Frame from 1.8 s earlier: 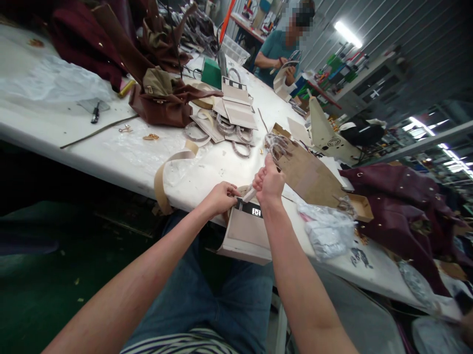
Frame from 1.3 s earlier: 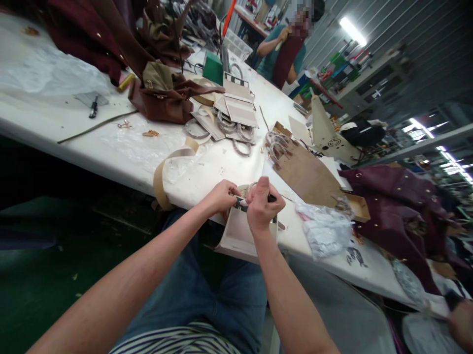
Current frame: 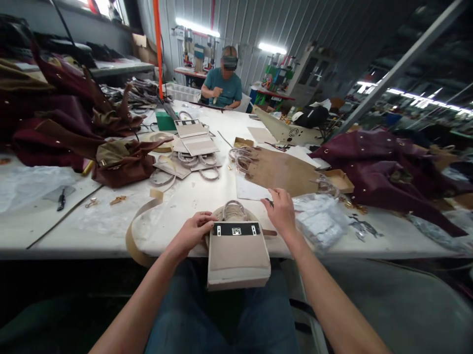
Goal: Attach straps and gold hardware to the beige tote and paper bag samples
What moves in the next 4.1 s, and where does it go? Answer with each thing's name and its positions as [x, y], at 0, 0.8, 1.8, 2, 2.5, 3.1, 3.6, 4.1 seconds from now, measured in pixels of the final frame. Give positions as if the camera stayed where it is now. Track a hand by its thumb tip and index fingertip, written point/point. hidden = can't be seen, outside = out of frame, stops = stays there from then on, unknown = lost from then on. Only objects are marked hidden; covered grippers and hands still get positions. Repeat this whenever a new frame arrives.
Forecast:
white-handled metal tool: [275, 206] [279, 216] stops
long beige tape strip: [133, 228] [133, 228] [135, 241] [137, 249] [147, 246] [137, 258] [165, 255] [211, 264]
left hand: [216, 224]/[219, 223] [212, 228]/[212, 223] [153, 196]/[143, 185] [159, 209]/[146, 201] [150, 227]/[156, 221] [144, 200]/[157, 210] [108, 198]/[106, 199] [104, 205]/[81, 198]
right hand: [264, 200]/[267, 197] [259, 227]/[258, 219] [225, 267]/[220, 259] [196, 303]/[185, 298] [170, 240]/[176, 220] [139, 210]/[146, 222] unknown

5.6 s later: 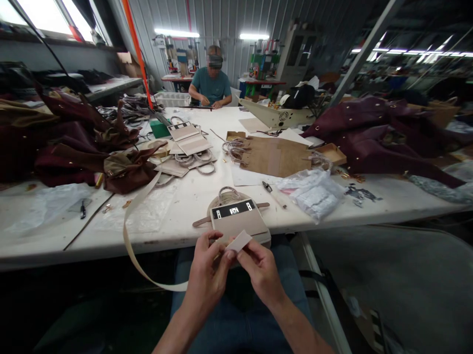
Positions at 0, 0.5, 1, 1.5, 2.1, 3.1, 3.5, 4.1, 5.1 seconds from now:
long beige tape strip: [132, 251] [136, 243] [132, 253] [113, 223] [120, 214] [132, 210] [117, 228] [139, 258] [168, 251]
left hand: [229, 250]/[230, 261] [234, 240]/[235, 242] [239, 238]/[234, 257] [227, 208]/[218, 220] [226, 212]/[220, 219] [226, 216]/[223, 224] [197, 195]/[198, 211] [213, 234]/[213, 250] [226, 234]/[232, 248]
right hand: [236, 249]/[230, 240] [232, 256]/[226, 244] [252, 224]/[253, 221] [239, 205]/[239, 206] [238, 208]/[237, 200] [232, 211]/[232, 217] [232, 215]/[227, 214] [233, 221]/[229, 212] [220, 212]/[219, 216]

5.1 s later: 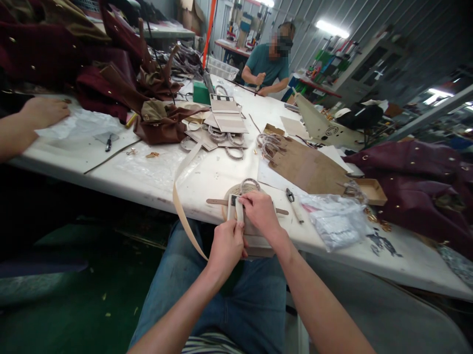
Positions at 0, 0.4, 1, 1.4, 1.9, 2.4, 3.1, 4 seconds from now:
long beige tape strip: [181, 214] [182, 215] [181, 218] [195, 242] [192, 236] [211, 211] [211, 214] [212, 218]
left hand: [243, 222]/[245, 238] [243, 223]/[245, 237] [240, 223]/[239, 240] [273, 269]/[274, 285] [269, 242]/[270, 264] [280, 228]/[283, 241] [282, 228]/[284, 243] [281, 233]/[285, 245]
right hand: [241, 199]/[238, 202] [241, 198]/[238, 194] [239, 204]/[235, 208] [240, 201]/[237, 205] [277, 228]/[272, 229] [277, 205]/[272, 210] [274, 204]/[269, 208] [272, 209]/[270, 214]

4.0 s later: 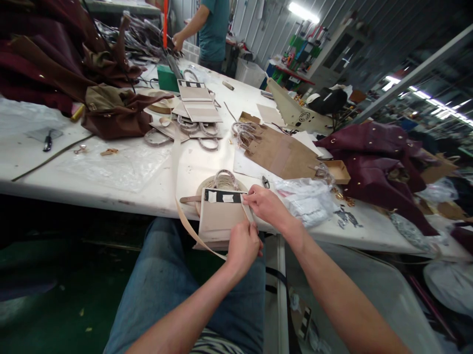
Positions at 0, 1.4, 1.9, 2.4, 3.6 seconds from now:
beige tote panel with handles: [222, 216] [228, 217] [240, 211] hidden [195, 103]
long beige tape strip: [182, 216] [87, 177] [94, 177] [45, 170] outside
left hand: [253, 222]/[257, 234] [155, 187]/[149, 194] [154, 184]/[153, 191] [143, 170]/[152, 173] [90, 196]/[82, 218]
right hand: [245, 199]/[243, 204] [249, 192]/[253, 205] [258, 214]/[255, 211] unknown

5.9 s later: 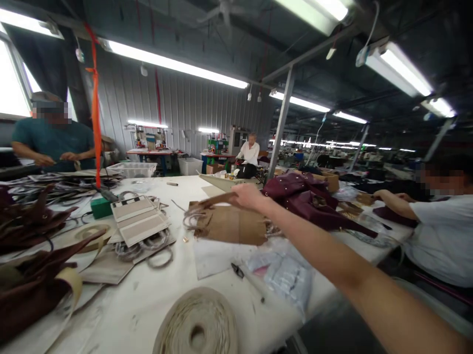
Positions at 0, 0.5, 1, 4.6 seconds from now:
brown bag panel with handles: [225, 200] outside outside outside
right hand: [231, 198]/[236, 194] [229, 329]/[226, 310] [222, 346]/[232, 311] unknown

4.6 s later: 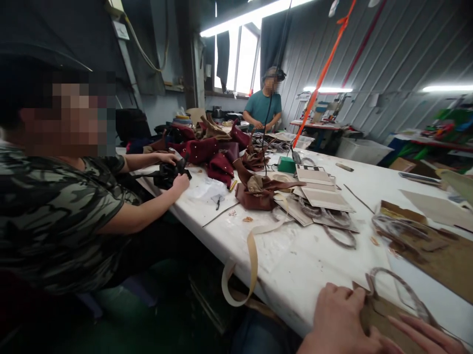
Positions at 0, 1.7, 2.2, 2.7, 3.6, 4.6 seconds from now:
brown bag panel with handles: [395, 325] [439, 353] outside stops
left hand: [392, 344]/[372, 300] [374, 310]/[376, 293] outside outside unknown

